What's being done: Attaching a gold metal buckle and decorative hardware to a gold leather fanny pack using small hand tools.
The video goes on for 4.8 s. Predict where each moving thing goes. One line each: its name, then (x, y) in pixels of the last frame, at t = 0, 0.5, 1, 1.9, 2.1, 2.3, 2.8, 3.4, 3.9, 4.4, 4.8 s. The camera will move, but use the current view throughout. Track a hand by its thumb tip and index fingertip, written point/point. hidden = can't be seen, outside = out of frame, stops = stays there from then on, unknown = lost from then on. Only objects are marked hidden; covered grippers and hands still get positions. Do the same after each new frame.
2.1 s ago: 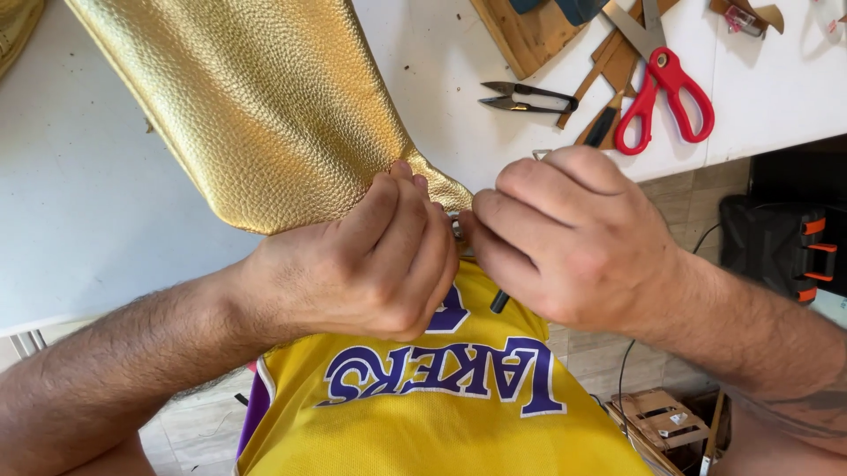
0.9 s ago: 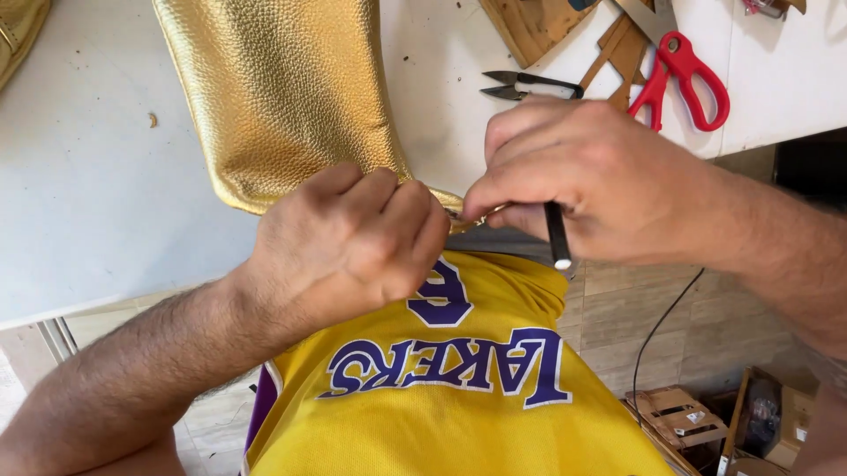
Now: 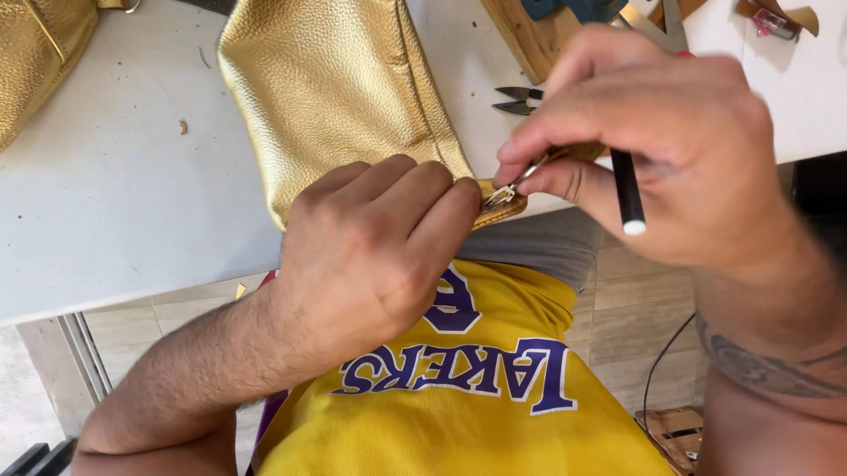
gold leather fanny pack: (337, 93) (323, 102) (337, 106) (329, 75) (403, 260) (361, 352) (386, 314) (393, 400) (368, 420) (372, 441) (387, 446)
gold leather tab with metal clasp: (543, 165) (487, 158) (497, 186) (499, 157) (537, 107) (528, 131) (503, 198) (432, 239) (516, 257) (453, 337) (448, 338)
black pen with white end: (622, 172) (511, 147) (496, 170) (615, 165) (642, 114) (617, 223) (553, 233) (571, 158) (699, 193) (576, 277) (544, 277)
left hand: (460, 190)/(453, 200) (457, 200)/(430, 243) (457, 232)/(428, 261) (480, 243)/(384, 228) (511, 206)/(514, 109) (493, 280)/(312, 284) (436, 214)/(310, 254) (403, 272)/(302, 308) (415, 334)/(332, 352) (435, 375)/(348, 362) (442, 384)/(351, 373)
right hand: (489, 166)/(500, 150) (464, 182)/(429, 173) (463, 227)/(420, 204) (565, 229)/(438, 116) (615, 128)/(466, 4) (565, 220)/(460, 152) (463, 220)/(420, 130) (414, 196)/(413, 183) (468, 295)/(464, 269) (445, 332)/(441, 293) (449, 341)/(427, 300)

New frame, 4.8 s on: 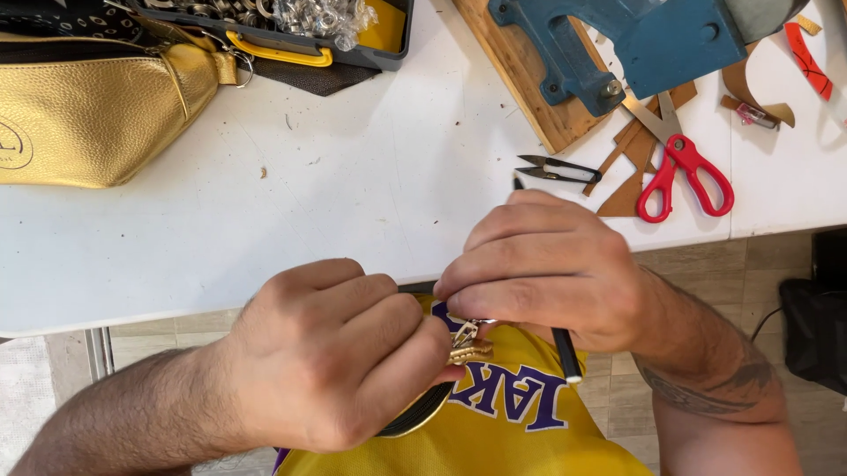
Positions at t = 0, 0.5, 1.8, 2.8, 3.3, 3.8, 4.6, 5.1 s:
gold leather fanny pack: (423, 407) (418, 400) (292, 273) (437, 224) (427, 221) stops
gold leather tab with metal clasp: (474, 328) (472, 329) (519, 221) (559, 287) (600, 373) (579, 370) (537, 358) (496, 267)
black pen with white end: (547, 284) (524, 281) (583, 211) (602, 272) (619, 377) (599, 395) (576, 358) (680, 237)
left hand: (468, 364)/(395, 357) (471, 363)/(413, 338) (299, 196)/(278, 214) (476, 350)/(472, 344) (570, 371)/(583, 356) (556, 387)/(559, 362) (523, 362)/(548, 328) (459, 240)/(479, 228)
right hand: (476, 325)/(458, 302) (480, 330)/(451, 316) (528, 202)/(514, 184) (575, 265)/(554, 252) (582, 369)/(565, 346) (558, 357)/(552, 339) (544, 374)/(530, 330) (693, 231)/(718, 181)

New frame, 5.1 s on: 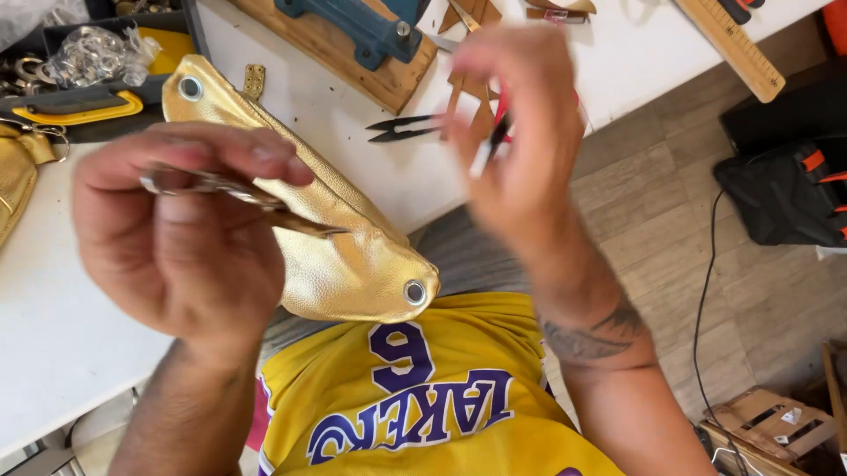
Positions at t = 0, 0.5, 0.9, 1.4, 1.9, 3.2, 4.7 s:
gold leather tab with metal clasp: (251, 201) (260, 308) (307, 340) (318, 341) (326, 326) (322, 354) (302, 290)
black pen with white end: (500, 132) (522, 38) (525, 53) stops
left hand: (179, 182)/(204, 166) (234, 273)/(272, 269) (267, 316)/(313, 311) (283, 333)/(311, 304) (345, 334)/(312, 305) (356, 346)/(355, 331) (349, 317)/(270, 232)
right hand: (449, 105)/(460, 55) (462, 84)/(449, 41) (334, 294)/(322, 276) (341, 326)/(336, 300) (349, 328)/(336, 308) (374, 320)/(380, 308) (370, 314)/(369, 291)

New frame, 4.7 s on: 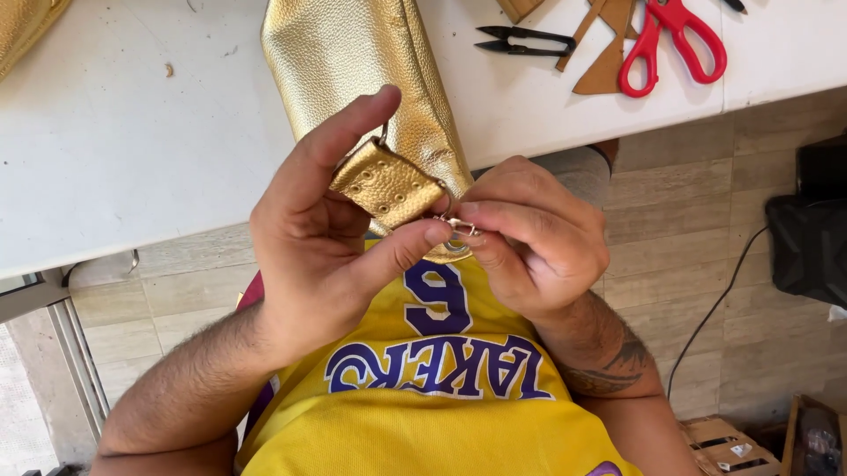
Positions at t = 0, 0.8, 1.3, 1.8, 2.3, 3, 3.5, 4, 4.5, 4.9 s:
gold leather fanny pack: (364, 73) (364, 73) (364, 73) (180, 82) (273, 102) (307, 108) (325, 139) (335, 142) (345, 152) (338, 156)
gold leather tab with metal clasp: (394, 185) (552, 310) (597, 291) (579, 247) (539, 147) (505, 133) (501, 152) (458, 191) (526, 179) (524, 169)
left hand: (440, 232)/(377, 103) (440, 308)/(463, 273) (470, 259)/(482, 218) outside (72, 80)/(42, 33) (61, 51)/outside (480, 111)/(444, 71) (494, 79)/(457, 56) (475, 93)/(475, 84) (469, 109)/(476, 96)
right hand: (468, 235)/(465, 210) (581, 272)/(567, 274) (658, 272)/(633, 277) (623, 213)/(608, 205) (569, 92)/(551, 100) (516, 79)/(497, 79) (519, 95)/(504, 94) (431, 140)/(465, 119) (529, 129)/(522, 121) (521, 132)/(532, 107)

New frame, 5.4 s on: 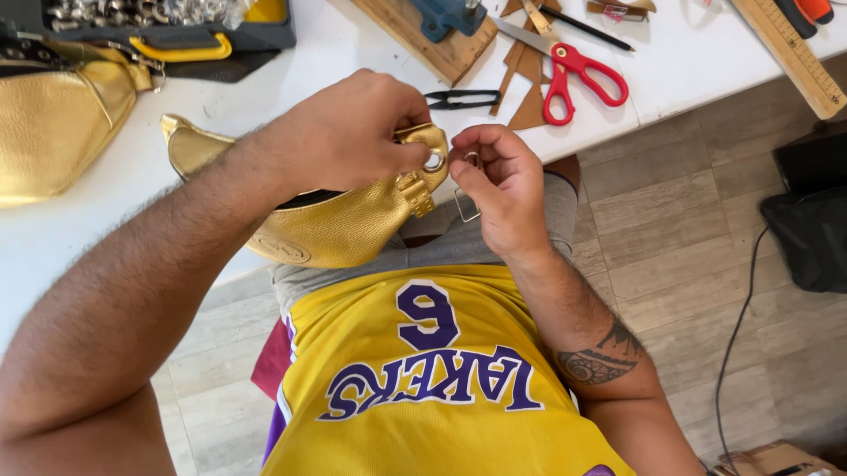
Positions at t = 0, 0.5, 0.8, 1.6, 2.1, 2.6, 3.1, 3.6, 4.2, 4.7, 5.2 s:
gold leather fanny pack: (324, 212) (326, 219) (327, 221) (317, 209) (321, 207) (329, 208) (309, 224) (280, 211) (251, 206) (217, 226) (265, 236)
gold leather tab with metal clasp: (468, 189) (454, 190) (452, 191) (462, 176) (463, 182) (464, 173) (440, 186) (431, 192) (429, 215) (423, 215) (416, 215)
left hand: (418, 148)/(405, 149) (422, 149)/(396, 146) (422, 151)/(398, 149) (418, 144)/(429, 142) (428, 147)/(433, 138) (434, 156)/(428, 143) (422, 178)/(410, 175) (419, 189)/(411, 173) (407, 208)/(396, 220) (404, 205)/(387, 215) (401, 214)/(377, 205)
right hand: (453, 161)/(458, 145) (447, 159)/(443, 152) (447, 161)/(438, 152) (438, 168)/(450, 159) (439, 160)/(444, 165) (440, 156)/(444, 162) (432, 171)/(443, 175) (424, 184)/(440, 180) (418, 209)/(447, 205) (423, 203)/(450, 196) (412, 208)/(443, 206)

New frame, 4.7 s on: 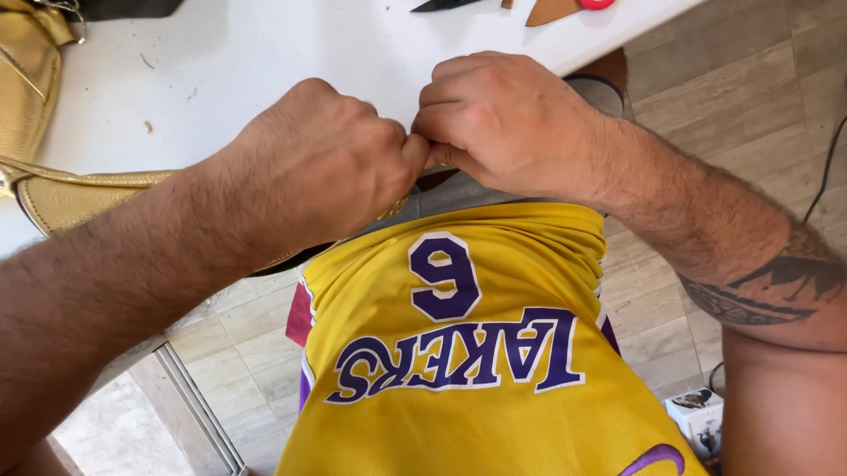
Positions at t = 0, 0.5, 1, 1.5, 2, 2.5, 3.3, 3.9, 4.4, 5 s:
gold leather fanny pack: (185, 205) (246, 209) (251, 228) (218, 219) (216, 208) (213, 210) (192, 201) (195, 213) (216, 208) (240, 206)
gold leather tab with metal clasp: (415, 166) (404, 170) (409, 168) (422, 197) (444, 187) (446, 207) (463, 183) (459, 180) (429, 158) (400, 173)
left hand: (392, 154)/(373, 169) (388, 168)/(358, 160) (361, 159)/(349, 173) (417, 190)/(389, 209) (427, 208)/(405, 216) (416, 215)/(405, 215) (393, 175)/(379, 197) (409, 199)/(383, 211) (403, 216)/(394, 223) (409, 225)/(409, 224)
right hand: (416, 148)/(449, 134) (397, 162)/(438, 153) (412, 137)/(438, 147) (408, 166)/(430, 179) (422, 205)/(412, 199) (417, 241)/(408, 208) (416, 237)/(420, 180) (418, 207)/(409, 203) (410, 191)/(415, 205) (406, 201)/(390, 201)

